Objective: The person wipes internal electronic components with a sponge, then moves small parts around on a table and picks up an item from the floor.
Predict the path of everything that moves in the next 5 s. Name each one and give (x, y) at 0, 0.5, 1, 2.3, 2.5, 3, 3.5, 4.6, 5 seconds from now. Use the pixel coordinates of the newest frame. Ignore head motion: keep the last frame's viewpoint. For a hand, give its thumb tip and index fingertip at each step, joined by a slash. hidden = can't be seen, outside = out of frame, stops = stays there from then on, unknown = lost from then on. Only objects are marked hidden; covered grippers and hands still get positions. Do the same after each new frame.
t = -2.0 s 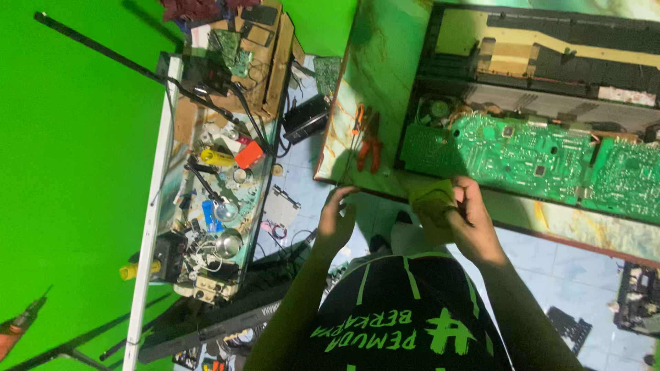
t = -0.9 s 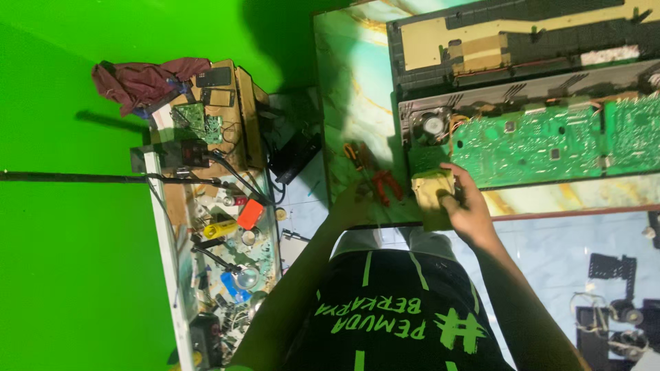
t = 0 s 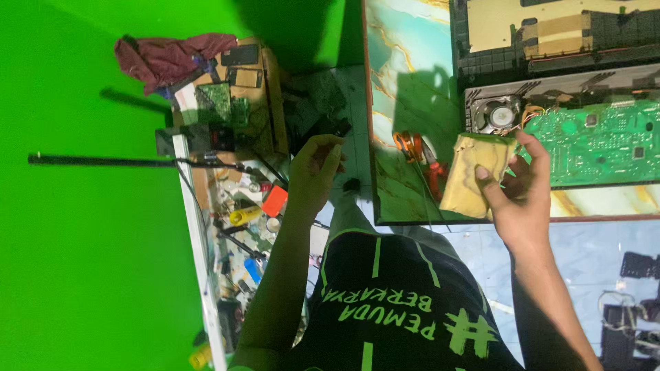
yellow sponge: (475, 175) (433, 153) (463, 165) (503, 15) (526, 7) (518, 5) (483, 28) (532, 12) (496, 40)
left hand: (337, 152)/(341, 147) (324, 105)/(327, 105) (370, 108)/(370, 110) outside (466, 1)/(488, 4) outside/(492, 9) (458, 6)/(490, 10) (454, 9)/(468, 18) (454, 9)/(488, 12)
right hand: (479, 178)/(516, 140) (437, 158)/(467, 141) (463, 177)/(506, 156) (492, 33)/(521, 20) (513, 27)/(542, 11) (507, 29)/outside (476, 38)/(487, 36) (500, 26)/(526, 6) (493, 46)/(493, 57)

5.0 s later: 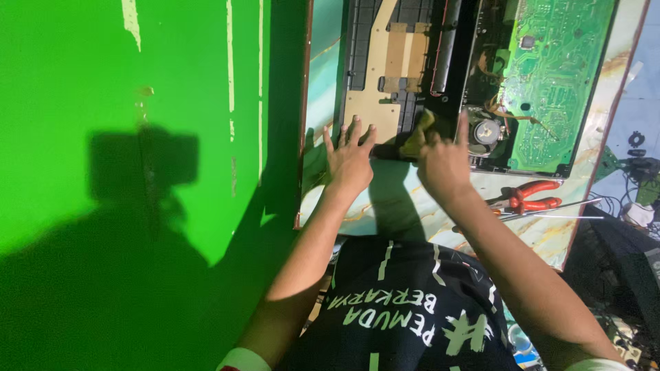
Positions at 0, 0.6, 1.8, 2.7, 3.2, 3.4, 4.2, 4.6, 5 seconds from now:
yellow sponge: (418, 135) (407, 143) (420, 145) (419, 182) (387, 176) (404, 178) (376, 149) (354, 146) (348, 155)
left hand: (360, 160)/(373, 128) (354, 153)/(374, 127) (344, 163)/(357, 132) (363, 167)/(360, 133) (349, 172)/(359, 133) (351, 170)/(359, 132) (327, 163)/(333, 128) (328, 166)/(332, 128) (320, 164)/(334, 128)
right hand: (427, 143)/(432, 139) (413, 146)/(418, 120) (423, 155)/(438, 145) (427, 192)/(415, 174) (404, 189)/(394, 171) (410, 183)/(409, 175) (379, 160)/(395, 156) (376, 153)/(361, 138) (362, 163)/(349, 149)

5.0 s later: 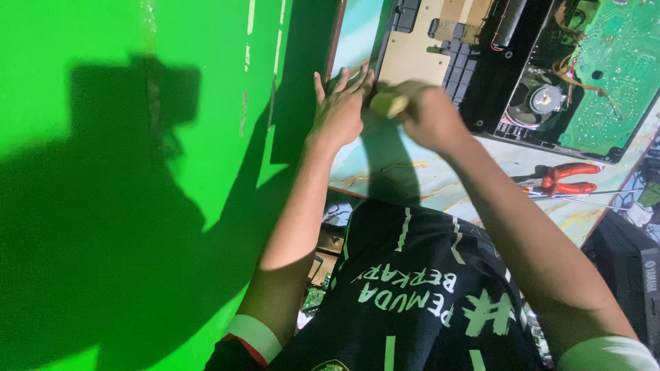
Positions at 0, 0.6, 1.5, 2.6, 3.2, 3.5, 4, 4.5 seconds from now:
yellow sponge: (388, 104) (396, 59) (376, 99) (363, 130) (365, 100) (372, 115) (371, 99) (372, 91)
left hand: (347, 112)/(371, 72) (354, 105)/(358, 67) (327, 100)/(325, 72) (362, 111)/(351, 94) (371, 94)/(363, 75) (363, 115)/(371, 94) (373, 93)/(374, 73) (371, 84)/(363, 61)
right hand: (403, 116)/(390, 97) (417, 89)/(413, 51) (393, 127)/(391, 99) (378, 163)/(374, 126) (431, 131)/(426, 114) (433, 131)/(427, 114) (437, 133)/(429, 115) (436, 144)/(428, 124)

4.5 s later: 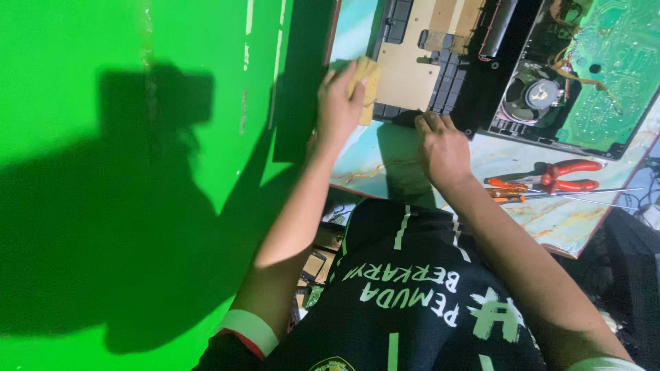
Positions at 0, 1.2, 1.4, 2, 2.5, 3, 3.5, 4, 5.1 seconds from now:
yellow sponge: (363, 89) (343, 118) (393, 118) (377, 123) (424, 129) (446, 112) (443, 100) (441, 88) (426, 21)
left hand: (362, 81)/(354, 59) (337, 131)/(340, 121) (381, 126)/(395, 111) (365, 130)/(368, 112) (418, 132)/(410, 122) (399, 132)/(409, 98) (393, 130)/(413, 97) (397, 138)/(392, 124) (398, 134)/(407, 87)
right hand: (428, 141)/(420, 120) (428, 140)/(421, 120) (429, 145)/(421, 121) (429, 140)/(420, 122) (421, 160)/(450, 120) (432, 135)/(436, 135) (442, 149)/(445, 144) (454, 113)/(467, 87) (446, 38)/(451, 10)

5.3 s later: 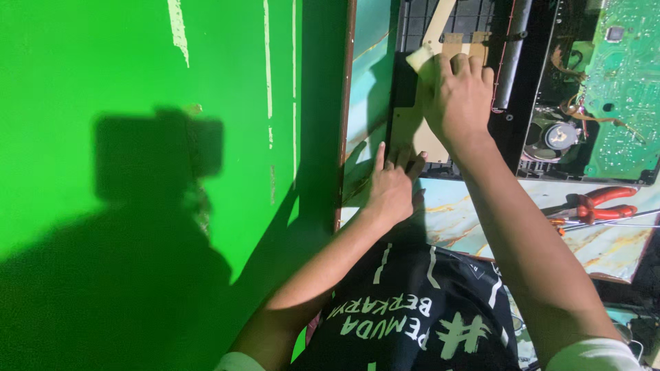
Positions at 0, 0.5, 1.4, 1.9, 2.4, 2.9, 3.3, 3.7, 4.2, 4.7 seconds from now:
yellow sponge: (424, 67) (425, 103) (414, 53) (422, 83) (388, 81) (417, 133) (501, 168) (498, 161) (494, 151) (494, 155)
left hand: (420, 194)/(424, 153) (421, 192)/(424, 151) (422, 195)/(422, 155) (423, 191)/(421, 152) (427, 179)/(419, 158) (439, 180)/(437, 164) (454, 184)/(444, 152) (469, 183)/(470, 155) (472, 197)/(476, 154) (503, 167)/(482, 134)
right hand: (428, 83)/(445, 56) (430, 95)/(442, 99) (423, 61)/(424, 33) (432, 87)/(432, 62) (401, 102)/(394, 50) (434, 150)/(437, 108) (501, 192)/(506, 164) (488, 176)/(487, 177) (492, 192)/(500, 157) (530, 164)/(569, 122)

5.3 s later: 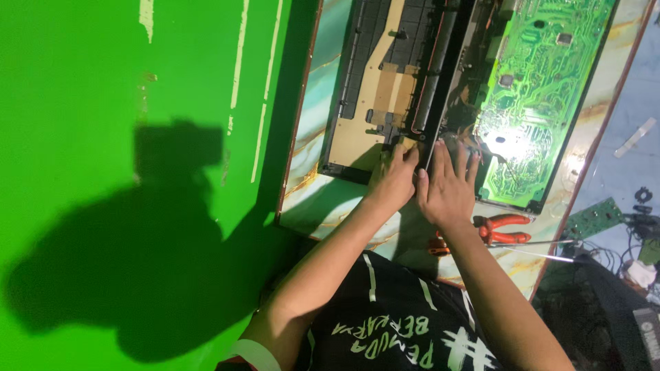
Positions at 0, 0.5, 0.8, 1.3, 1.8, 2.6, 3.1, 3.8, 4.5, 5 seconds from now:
yellow sponge: (406, 147) (401, 182) (399, 185) (367, 197) (388, 200) (362, 213) (365, 192) (386, 201) (400, 205) (389, 204)
left hand: (410, 172)/(415, 150) (394, 185)/(406, 181) (385, 192)/(400, 175) (353, 199)/(366, 187) (380, 213)/(391, 203) (344, 199)/(347, 181) (331, 184)/(348, 174) (332, 190)/(349, 173) (359, 199)/(349, 174) (361, 199)/(351, 172)
right hand: (422, 171)/(439, 141) (424, 172)/(440, 144) (424, 171)/(441, 143) (423, 170)/(441, 143) (423, 173)/(441, 146) (390, 228)/(379, 203) (371, 214)/(374, 211) (369, 212)/(380, 190) (398, 224)/(411, 224) (405, 222)/(404, 210)

